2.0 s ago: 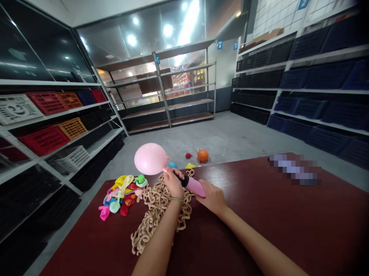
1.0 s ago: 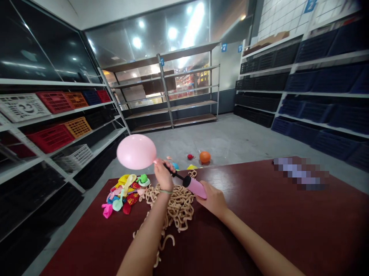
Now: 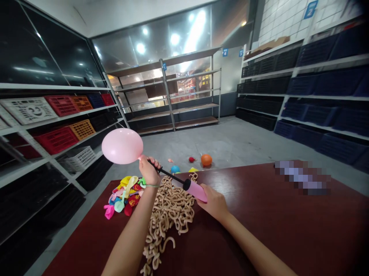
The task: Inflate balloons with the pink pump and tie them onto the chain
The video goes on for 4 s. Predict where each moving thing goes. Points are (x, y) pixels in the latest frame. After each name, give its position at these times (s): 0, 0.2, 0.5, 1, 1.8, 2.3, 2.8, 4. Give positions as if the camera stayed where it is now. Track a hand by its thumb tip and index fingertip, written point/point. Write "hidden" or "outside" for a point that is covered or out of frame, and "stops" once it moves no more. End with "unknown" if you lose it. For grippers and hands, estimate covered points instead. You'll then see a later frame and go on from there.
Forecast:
pink balloon: (123, 146) (141, 153) (156, 154) (111, 145) (150, 157) (113, 138) (155, 154) (157, 148)
left hand: (147, 154)/(149, 160) (164, 157)/(167, 164) (176, 163)/(180, 171) (144, 149)/(148, 156) (172, 162)/(177, 171) (146, 146)/(150, 154) (174, 164)/(179, 171) (173, 162)/(178, 169)

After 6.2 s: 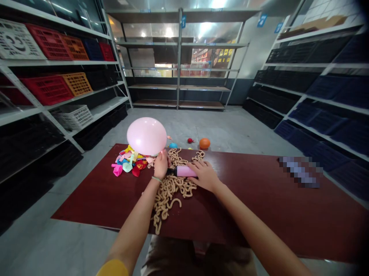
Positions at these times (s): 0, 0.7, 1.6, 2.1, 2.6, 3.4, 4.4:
pink balloon: (146, 136) (186, 142) (195, 150) (203, 146) (206, 154) (199, 152) (179, 139)
tan hook-shaped chain link: hidden hidden hidden hidden hidden (209, 156) (175, 151)
left hand: (165, 150)/(168, 160) (183, 166)/(181, 168) (182, 162)/(180, 165) (182, 158)/(182, 168) (185, 161)/(186, 167) (187, 162)/(188, 166) (176, 156)/(176, 155)
right hand: (189, 178)/(188, 165) (190, 172)/(183, 166) (186, 162)/(182, 160) (194, 159)/(186, 159) (196, 182)/(186, 179) (208, 142)/(205, 144) (176, 141)/(176, 142)

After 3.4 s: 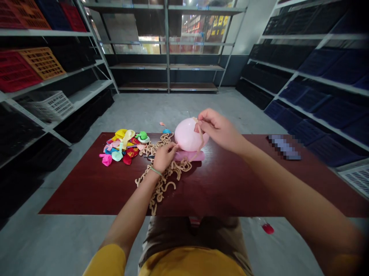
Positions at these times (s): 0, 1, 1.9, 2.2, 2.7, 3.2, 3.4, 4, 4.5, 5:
pink balloon: (191, 134) (168, 122) (160, 118) (166, 123) (168, 129) (173, 132) (172, 131) (174, 131) stops
tan hook-shaped chain link: (200, 136) (164, 134) (162, 135) (164, 135) (170, 135) (177, 135) (176, 137) (172, 140) stops
left hand: (178, 146)/(179, 150) (166, 140)/(167, 139) (157, 136)/(160, 139) (156, 136)/(159, 140) (160, 137)/(159, 140) (171, 143)/(174, 139) (174, 145)/(175, 146) (175, 146)/(175, 150) stops
right hand: (199, 122)/(196, 124) (165, 123)/(165, 125) unknown

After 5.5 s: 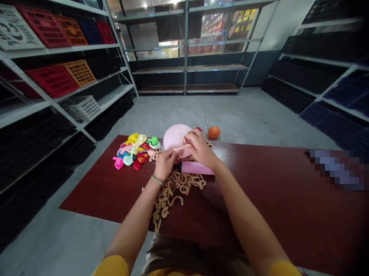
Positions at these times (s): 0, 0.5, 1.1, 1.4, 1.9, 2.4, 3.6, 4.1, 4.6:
pink balloon: (178, 140) (180, 141) (180, 142) (179, 142) (176, 142) (177, 140) (195, 125) (219, 114) hidden
tan hook-shaped chain link: (182, 148) (173, 154) (177, 157) (174, 156) (174, 158) (176, 160) (187, 149) hidden hidden
left hand: (178, 150)/(178, 158) (178, 149)/(179, 151) (181, 154)/(177, 152) (174, 150)/(170, 150) (172, 155)/(172, 151) (174, 155)/(174, 152) (188, 143)/(187, 139) (197, 142)/(199, 137) (154, 159)/(156, 155)
right hand: (187, 142)/(184, 143) (184, 148)/(182, 153) (180, 151)/(179, 151) (177, 152)/(176, 154) (180, 151)/(177, 151) (182, 151)/(181, 154) (206, 144)/(203, 139) (211, 153)/(208, 149) (191, 174)/(185, 161)

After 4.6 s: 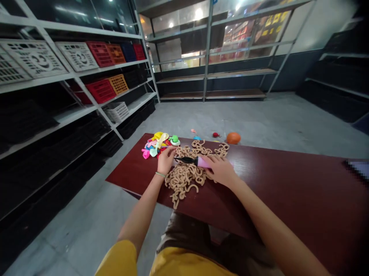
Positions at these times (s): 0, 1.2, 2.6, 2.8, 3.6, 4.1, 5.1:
pink hand pump: (202, 162) (221, 154) (219, 160) (219, 160) (217, 159) (215, 158) (221, 158)
red balloon with gold print: (163, 150) (184, 142) (180, 136) (181, 136) (188, 143) (188, 142) (192, 137)
left hand: (175, 151)/(177, 149) (179, 135)/(187, 139) (191, 141)/(178, 134) (193, 141)/(178, 134) (197, 144)/(188, 141) (193, 143)/(196, 145) (201, 129)/(207, 137)
right hand: (206, 168)/(202, 156) (223, 161)/(222, 147) (223, 166)/(222, 154) (222, 166)/(222, 154) (221, 166)/(221, 153) (218, 164)/(220, 153) (221, 166)/(222, 159)

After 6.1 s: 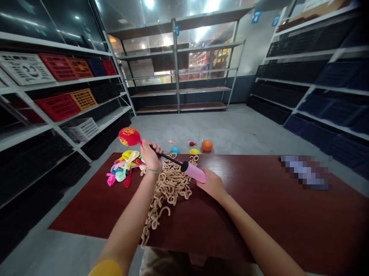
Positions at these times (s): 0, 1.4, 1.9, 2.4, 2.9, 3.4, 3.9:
red balloon with gold print: (129, 136) (143, 149) (140, 134) (137, 136) (152, 136) (122, 125) (158, 135)
left hand: (147, 139)/(151, 145) (160, 152)/(161, 158) (158, 142)/(158, 148) (156, 143)/(155, 149) (169, 143)/(171, 150) (147, 135)/(148, 141) (174, 147)/(176, 154)

